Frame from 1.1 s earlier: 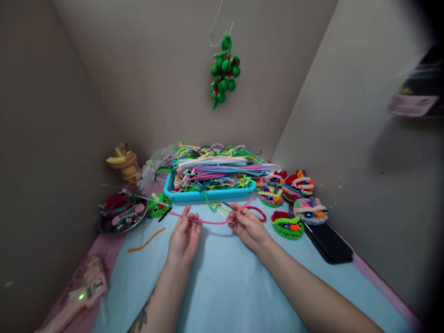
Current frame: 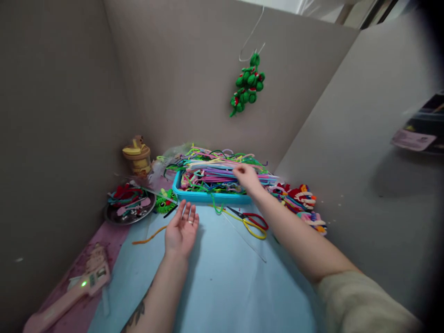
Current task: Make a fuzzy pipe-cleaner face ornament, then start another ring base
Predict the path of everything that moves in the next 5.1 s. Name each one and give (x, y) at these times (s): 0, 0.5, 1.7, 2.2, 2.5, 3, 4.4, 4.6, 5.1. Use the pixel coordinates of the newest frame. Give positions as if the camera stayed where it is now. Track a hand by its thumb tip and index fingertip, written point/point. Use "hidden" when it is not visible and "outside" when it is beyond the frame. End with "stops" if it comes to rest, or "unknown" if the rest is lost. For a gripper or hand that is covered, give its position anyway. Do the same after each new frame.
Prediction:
dark blue pipe cleaner: hidden hidden (226, 248) (230, 240) (230, 239) (229, 246) stops
left hand: (183, 209)/(184, 202) (191, 213)/(193, 209) (210, 219)/(212, 213) (225, 234)/(229, 228) (226, 237)/(230, 231) (227, 234)/(226, 243) (224, 234)/(224, 235) (225, 235)/(225, 234) (226, 234)/(227, 229)
right hand: (231, 167)/(233, 171) (199, 182)/(195, 182) (245, 220)/(240, 215) (234, 230)/(229, 230) (232, 232)/(231, 236) (232, 233)/(226, 232) (231, 235)/(230, 236) stops

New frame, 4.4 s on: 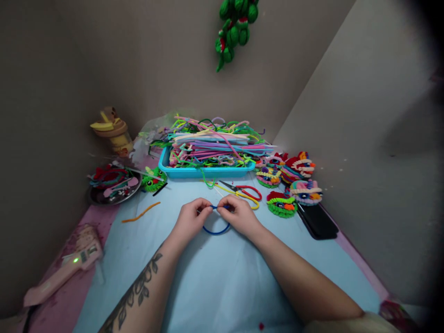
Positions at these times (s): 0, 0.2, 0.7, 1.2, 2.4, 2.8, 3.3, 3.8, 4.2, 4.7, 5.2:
left hand: (211, 209)/(212, 210) (213, 210)/(213, 208) (214, 209)/(215, 204) (213, 210)/(221, 204) (217, 218)/(211, 207) (213, 212)/(217, 204) (216, 211)/(217, 210) (219, 213)/(215, 217) (214, 210)/(215, 205) (212, 210)/(216, 206) (220, 217)/(215, 222)

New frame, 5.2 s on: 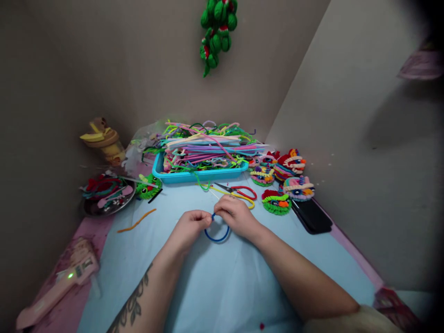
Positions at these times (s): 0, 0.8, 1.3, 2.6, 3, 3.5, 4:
dark blue pipe cleaner: (217, 228) (216, 227) (220, 229) (220, 226) (215, 226) (207, 224) (208, 231)
left hand: (216, 220)/(211, 226) (211, 214)/(212, 212) (214, 219)/(209, 221) (214, 215)/(211, 222) (213, 215)/(213, 212) (207, 208)/(206, 207) (212, 213)/(212, 212)
right hand: (218, 211)/(214, 217) (218, 211)/(218, 214) (218, 210)/(215, 216) (220, 208)/(217, 213) (217, 210)/(215, 211) (216, 208)/(215, 211) (216, 220)/(218, 215)

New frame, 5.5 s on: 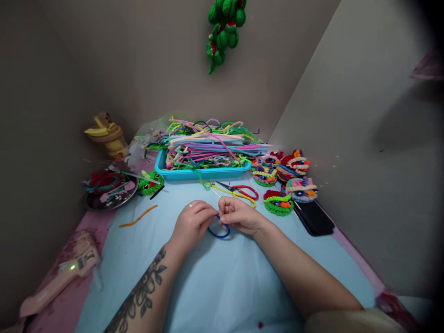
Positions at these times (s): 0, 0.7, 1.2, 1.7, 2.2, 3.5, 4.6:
dark blue pipe cleaner: (219, 226) (221, 228) (221, 229) (220, 215) (223, 226) (216, 225) (214, 209)
left hand: (213, 215)/(220, 214) (215, 216)/(217, 217) (213, 216)/(213, 220) (211, 212)/(213, 214) (215, 215)/(213, 218) (211, 213)/(211, 219) (209, 208)/(210, 215)
right hand: (220, 221)/(223, 211) (218, 222)/(219, 212) (218, 212)/(219, 219) (218, 205)/(220, 203) (218, 210)/(224, 199) (218, 213)/(220, 220) (213, 211)/(215, 212)

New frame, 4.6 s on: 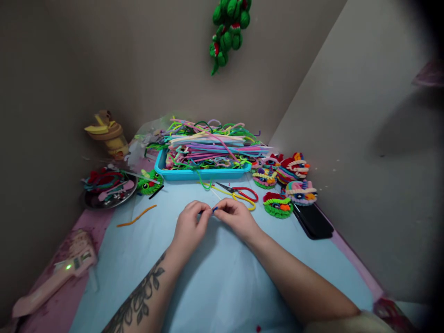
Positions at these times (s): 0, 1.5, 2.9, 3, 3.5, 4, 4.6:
dark blue pipe cleaner: (214, 210) (213, 218) (216, 221) (215, 221) (212, 219) (209, 222) (208, 222)
right hand: (213, 212)/(214, 213) (216, 210)/(216, 215) (216, 220)/(218, 219) (216, 221)/(218, 220) (215, 213)/(214, 217) (217, 211)/(218, 215) (215, 210)/(214, 215)

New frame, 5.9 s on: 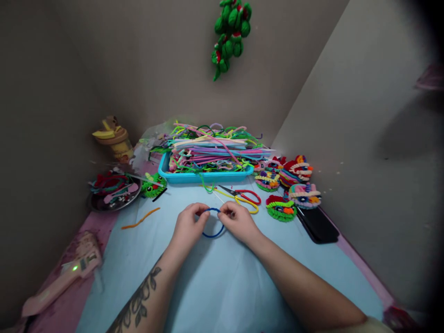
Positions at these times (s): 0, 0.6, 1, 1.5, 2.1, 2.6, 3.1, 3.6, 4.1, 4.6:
dark blue pipe cleaner: (212, 223) (216, 229) (213, 233) (213, 229) (216, 232) (212, 223) (217, 223) (217, 226) stops
left hand: (207, 213)/(210, 211) (212, 214)/(215, 213) (207, 219)/(210, 223) (207, 217)/(210, 218) (209, 220)/(210, 223) (204, 211)/(204, 216) (207, 209)/(207, 214) (213, 213)/(210, 221) (213, 214)/(213, 214) (211, 213)/(213, 214)
right hand: (221, 214)/(221, 215) (219, 215)/(218, 216) (217, 220)/(213, 224) (216, 218)/(213, 215) (218, 216)/(215, 220) (220, 209)/(217, 203) (223, 209)/(223, 210) (216, 214)/(216, 212) (220, 212)/(223, 217) (220, 213)/(221, 217)

